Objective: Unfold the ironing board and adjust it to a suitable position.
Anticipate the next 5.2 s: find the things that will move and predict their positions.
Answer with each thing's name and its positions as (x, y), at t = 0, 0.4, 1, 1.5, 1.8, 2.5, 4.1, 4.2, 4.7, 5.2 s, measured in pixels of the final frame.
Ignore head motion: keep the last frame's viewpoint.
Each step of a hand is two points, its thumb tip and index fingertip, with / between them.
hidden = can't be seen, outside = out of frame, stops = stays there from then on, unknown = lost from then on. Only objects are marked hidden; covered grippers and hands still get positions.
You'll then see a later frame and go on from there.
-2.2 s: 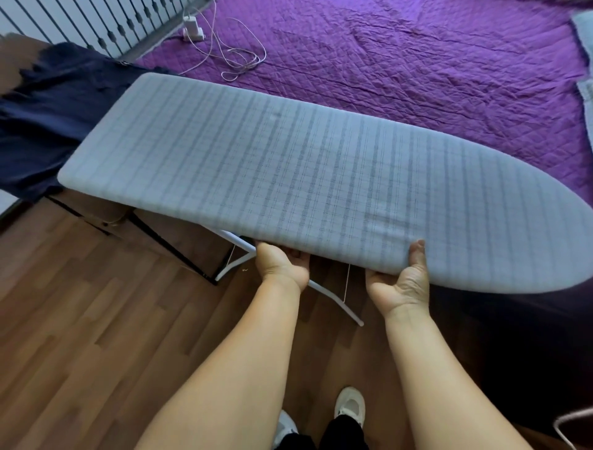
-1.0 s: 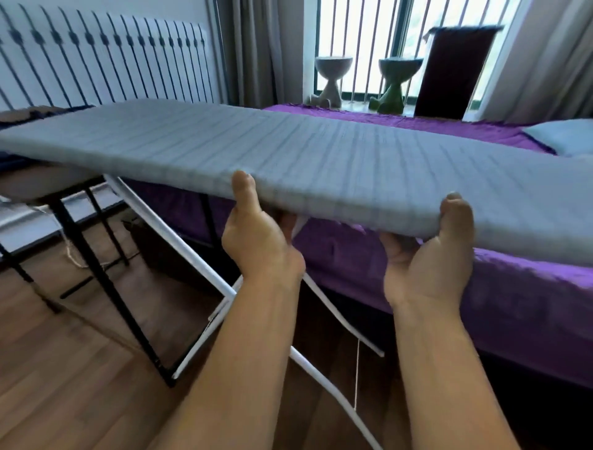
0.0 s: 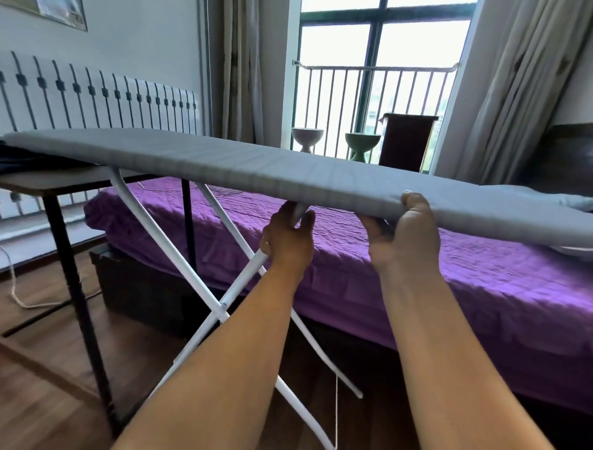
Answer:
grey striped ironing board: (310, 178) (325, 178) (359, 176) (380, 185) (394, 188) (416, 194) (392, 155) (391, 168) (399, 165) (308, 344)
left hand: (310, 208)/(308, 207) (319, 208)/(321, 216) (356, 203)/(358, 200) (372, 212)/(380, 199) (392, 216)/(397, 201) (402, 218)/(413, 215) (324, 180)/(319, 196) (325, 184)/(319, 202) (344, 180)/(332, 205) (536, 164)/(558, 176)
right hand: (393, 186)/(394, 188) (423, 192)/(426, 189) (461, 187)/(461, 180) (477, 194)/(476, 190) (512, 198)/(516, 197) (530, 210)/(535, 210) (454, 185)/(499, 203) (499, 202)/(505, 250) (559, 193)/(511, 227) outside

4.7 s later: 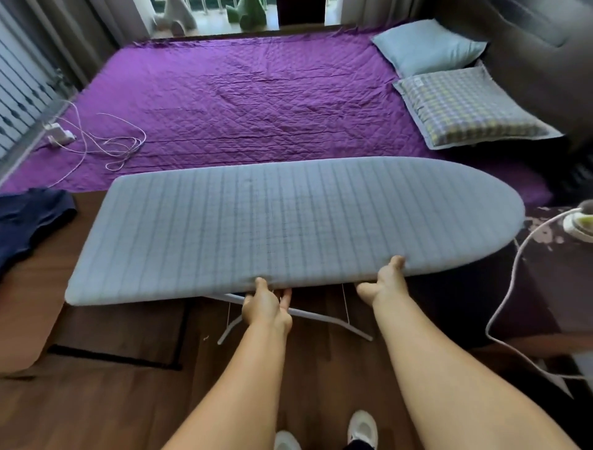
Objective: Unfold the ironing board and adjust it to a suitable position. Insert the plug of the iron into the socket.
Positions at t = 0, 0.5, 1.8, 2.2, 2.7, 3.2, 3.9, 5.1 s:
grey striped ironing board: (301, 225) (269, 233) (269, 233) (269, 233) (269, 233) (269, 233) hidden hidden
left hand: (267, 275)/(263, 278) (378, 264)/(388, 270) outside outside outside outside outside outside
right hand: (397, 246)/(376, 254) (466, 271)/(444, 272) outside outside outside outside outside outside

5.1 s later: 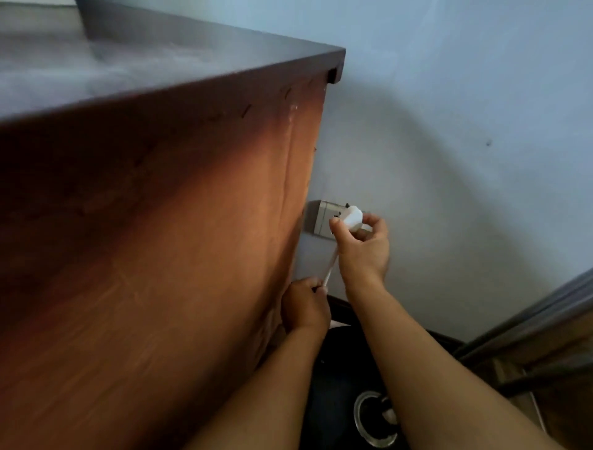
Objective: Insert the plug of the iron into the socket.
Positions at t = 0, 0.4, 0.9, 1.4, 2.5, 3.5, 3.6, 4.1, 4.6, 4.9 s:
white iron plug with cord: (350, 218) (344, 228) (333, 242) (333, 241) (331, 238) (333, 235) (333, 236) (337, 232) stops
left hand: (321, 289)/(329, 301) (311, 290)/(318, 286) (303, 273)/(305, 263) (300, 288)/(305, 276) (305, 286)/(310, 274) (304, 287)/(309, 277) (305, 286)/(310, 277) (323, 265)/(330, 270) outside unknown
right hand: (334, 215)/(353, 217) (336, 226)/(352, 227) (327, 241)/(341, 245) (331, 242)/(342, 242) (327, 236)/(340, 250) (326, 235)/(339, 252) (325, 232)/(334, 252) (390, 225)/(375, 246) (485, 25)/(443, 64) unknown

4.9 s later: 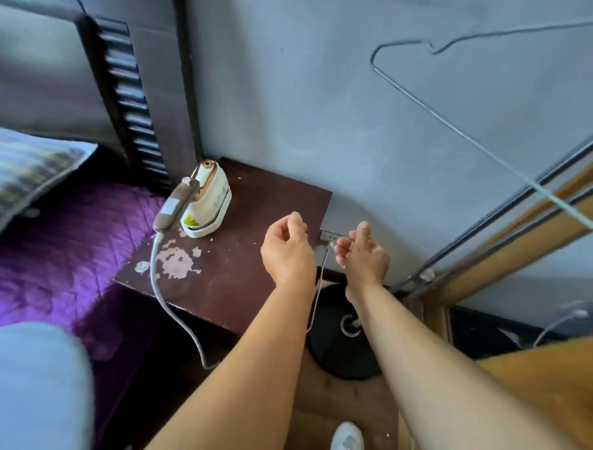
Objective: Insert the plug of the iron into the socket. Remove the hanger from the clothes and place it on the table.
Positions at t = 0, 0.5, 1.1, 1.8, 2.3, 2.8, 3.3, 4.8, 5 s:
pale green wire hanger: (519, 93) (519, 93) (519, 93) (573, 59) outside hidden hidden hidden hidden
left hand: (293, 214)/(302, 218) (294, 90)/(328, 109) outside unknown
right hand: (364, 222)/(348, 234) (460, 177)/(431, 198) outside outside unknown

